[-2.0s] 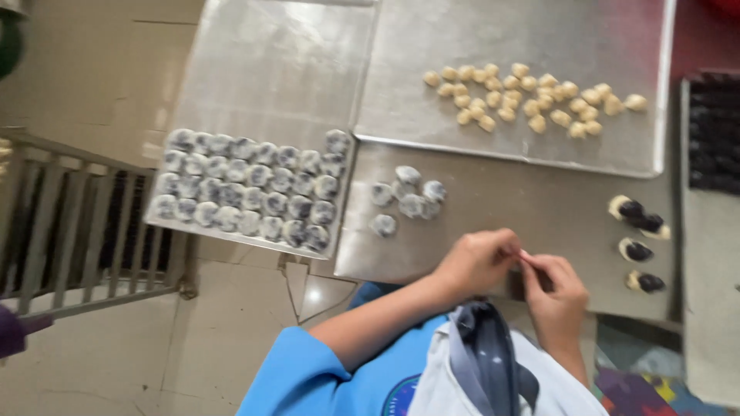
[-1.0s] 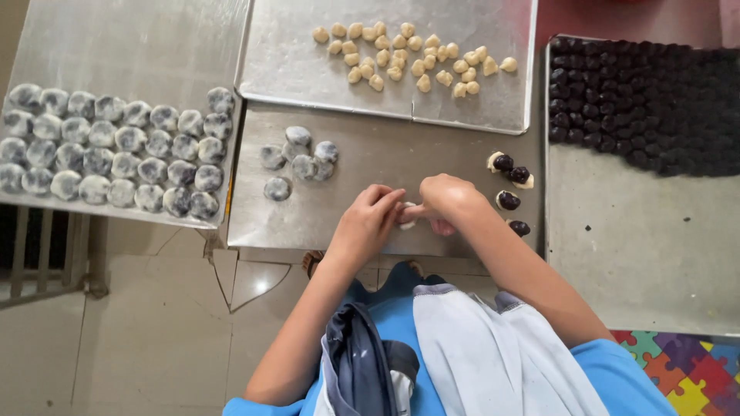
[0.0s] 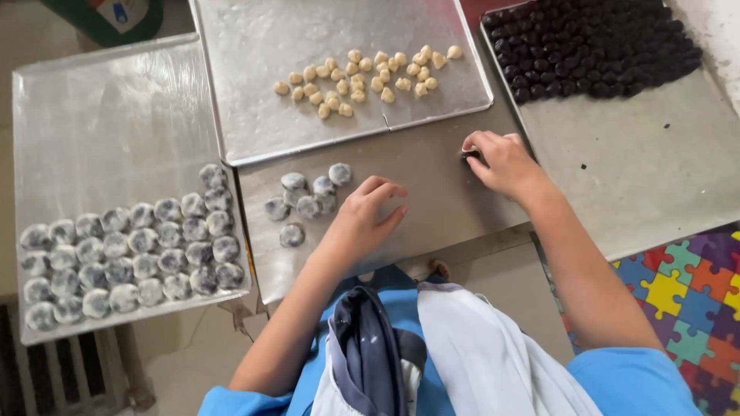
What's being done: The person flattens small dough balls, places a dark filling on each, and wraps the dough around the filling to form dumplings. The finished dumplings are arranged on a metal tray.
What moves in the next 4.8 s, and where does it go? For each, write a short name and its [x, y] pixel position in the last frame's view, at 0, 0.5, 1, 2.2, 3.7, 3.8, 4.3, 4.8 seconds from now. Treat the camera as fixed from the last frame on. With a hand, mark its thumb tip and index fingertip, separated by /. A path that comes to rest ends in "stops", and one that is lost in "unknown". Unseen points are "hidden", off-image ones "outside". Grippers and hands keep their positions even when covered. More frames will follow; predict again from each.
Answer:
dough piece with dark filling: [472, 156] [432, 222] [406, 238] [402, 216] [402, 214] [407, 215] [379, 205] [360, 198]
dough piece with dark filling: [502, 170] [502, 170] [502, 170] [502, 170] [502, 170] [502, 170] [498, 172] [468, 200]
left hand: [404, 211]/[405, 194] [432, 229]/[425, 211] [405, 239]/[397, 230] [400, 220]/[398, 210] [401, 212]/[396, 194] [399, 212]/[398, 201] [400, 225]/[397, 207] [440, 228]/[434, 208]
right hand: [468, 163]/[465, 147] [436, 220]/[425, 208] [409, 236]/[396, 226] [411, 230]/[410, 224] [398, 214]/[427, 217] [413, 199]/[429, 206] [511, 169]/[507, 167] [472, 213]/[467, 191]

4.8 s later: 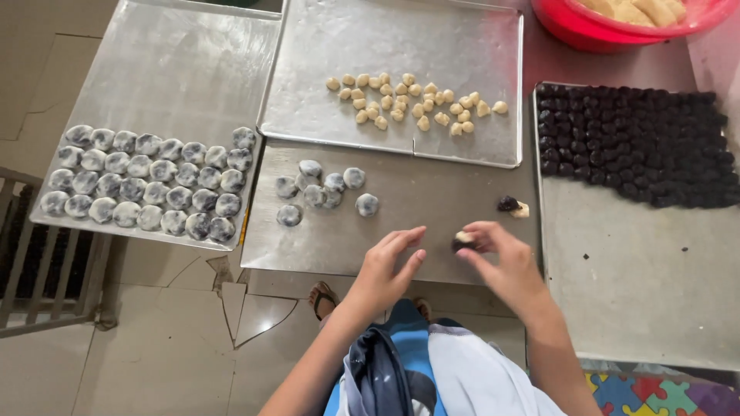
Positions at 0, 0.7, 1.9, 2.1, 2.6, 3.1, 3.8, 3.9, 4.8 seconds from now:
dough piece with dark filling: [465, 240] [413, 243] [424, 255] [422, 261] [421, 258] [418, 251] [422, 252] [423, 252] [420, 261]
left hand: [424, 253]/[427, 233] [403, 242]/[412, 216] [421, 258]/[420, 249] [418, 255]/[422, 247] [418, 259]/[419, 248] [412, 260]/[415, 252] [415, 256]/[419, 237] [417, 270]/[423, 231] [430, 269]/[437, 256]
right hand: [462, 253]/[465, 230] [407, 248]/[413, 233] [429, 267]/[425, 254] [433, 272]/[429, 264] [429, 273]/[425, 261] [419, 260]/[417, 250] [435, 248]/[436, 249] [433, 249]/[445, 265] [516, 244]/[520, 234]

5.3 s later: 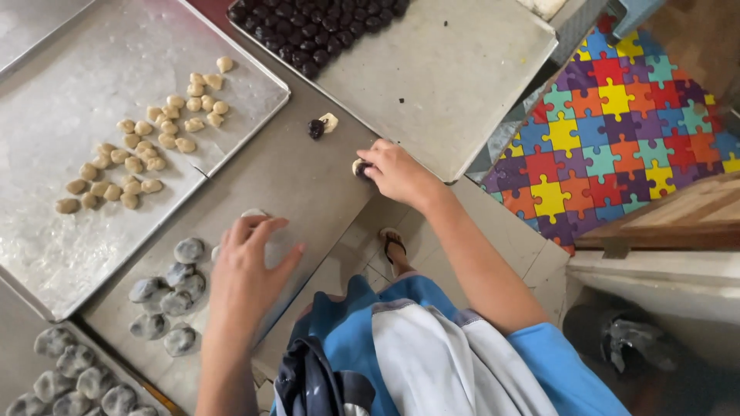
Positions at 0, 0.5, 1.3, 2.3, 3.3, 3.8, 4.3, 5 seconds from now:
dough piece with dark filling: [362, 169] [346, 200] [323, 219] [322, 210] [323, 205] [329, 208] [332, 199] [236, 302]
left hand: [299, 251]/[284, 224] [342, 207]/[339, 189] [328, 219]/[325, 216] [321, 212]/[311, 206] [318, 213]/[300, 208] [325, 214]/[309, 203] [325, 213]/[312, 203] [278, 302]/[259, 296]
right hand: [369, 172]/[360, 160] [355, 196]/[343, 184] [337, 212]/[319, 198] [326, 214]/[317, 203] [315, 185]/[325, 188] [317, 211]/[346, 195] [310, 124]/[334, 118] [305, 133]/[319, 117]

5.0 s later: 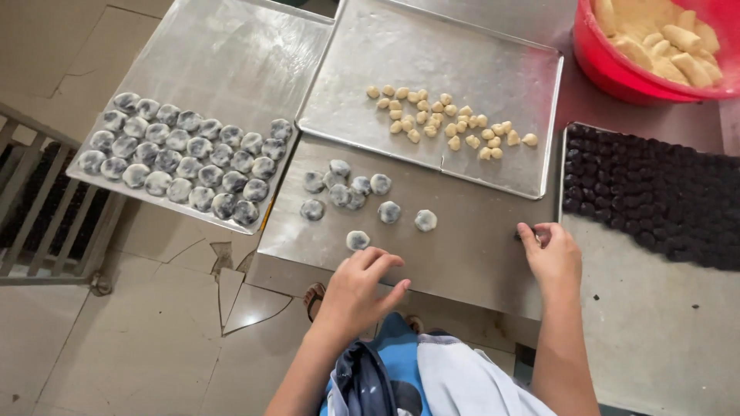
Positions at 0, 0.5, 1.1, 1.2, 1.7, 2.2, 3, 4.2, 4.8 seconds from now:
dough piece with dark filling: [528, 236] [526, 249] [449, 269] [455, 269] [446, 272] [444, 269] [451, 267] [453, 259] [457, 265]
left hand: [404, 283]/[402, 265] [391, 260]/[396, 246] [438, 260]/[445, 251] [447, 262]/[452, 255] [442, 281]/[445, 262] [445, 276]/[445, 261] [454, 263]/[459, 253] [448, 264]/[456, 258] [459, 268]/[458, 251]
right hand: [521, 228]/[538, 232] [519, 252]/[532, 241] [449, 279]/[460, 250] [456, 280]/[464, 251] [452, 283]/[451, 262] [451, 273]/[448, 257] [460, 278]/[465, 265] [459, 263]/[458, 256] [450, 261]/[468, 276]

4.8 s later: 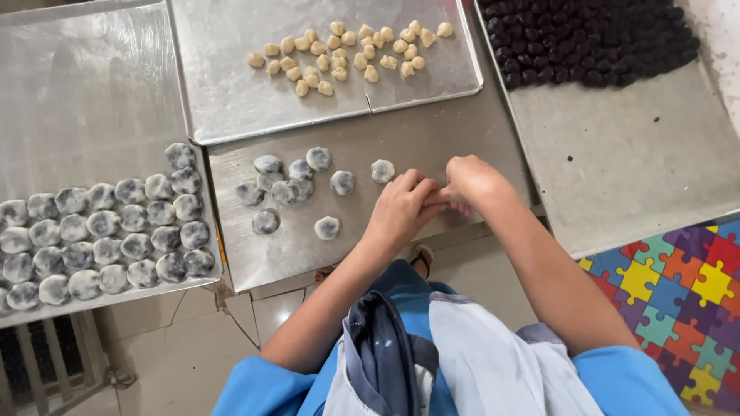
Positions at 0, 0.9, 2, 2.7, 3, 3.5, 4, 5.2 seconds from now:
dough piece with dark filling: [327, 228] [327, 228] [321, 238] [137, 159] [159, 159] stops
dough piece with dark filling: [437, 199] [424, 222] [195, 291] [118, 161] [126, 161] stops
white dumpling with dark filling: [265, 222] [265, 222] [265, 222] [265, 222] [265, 222] [265, 222] hidden [169, 200]
white dumpling with dark filling: [250, 193] [250, 193] [250, 193] [250, 193] [250, 193] [250, 193] hidden [98, 172]
left hand: [441, 205]/[433, 189] [420, 247]/[403, 223] [168, 299]/[180, 274] [94, 162]/[99, 148] [99, 162]/[105, 150] [94, 215]/[90, 156] [118, 213]/[101, 164] [92, 187]/[81, 164]
right hand: [430, 202]/[453, 208] [426, 220]/[421, 213] [308, 241]/[312, 229] [106, 161]/[111, 154] [130, 151]/[135, 141] [103, 197]/[106, 155] [145, 196]/[143, 158] [164, 211]/[154, 184]

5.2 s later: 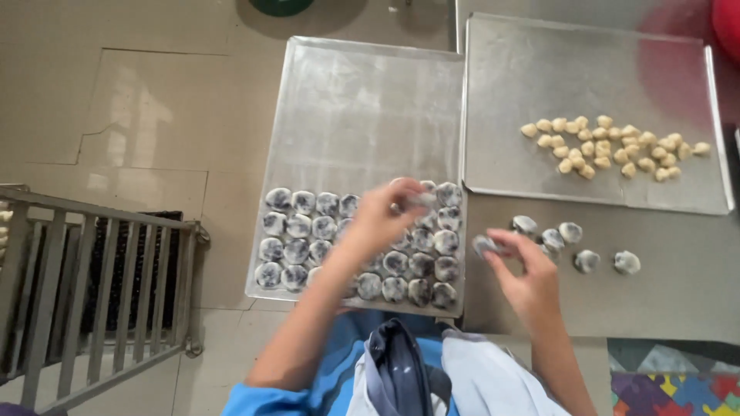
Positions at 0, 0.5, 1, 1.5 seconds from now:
white dumpling with dark filling: [487, 245] [369, 184] [379, 185] [390, 186]
white dumpling with dark filling: [421, 201] [350, 183] [357, 183] [366, 184]
left hand: [422, 214]/[422, 193] [353, 185]/[355, 175] [357, 230]/[357, 179] [486, 229]/[484, 222]
right hand: [481, 253]/[488, 230] [370, 187]/[368, 182] [358, 214]/[359, 180] [528, 220]/[528, 220]

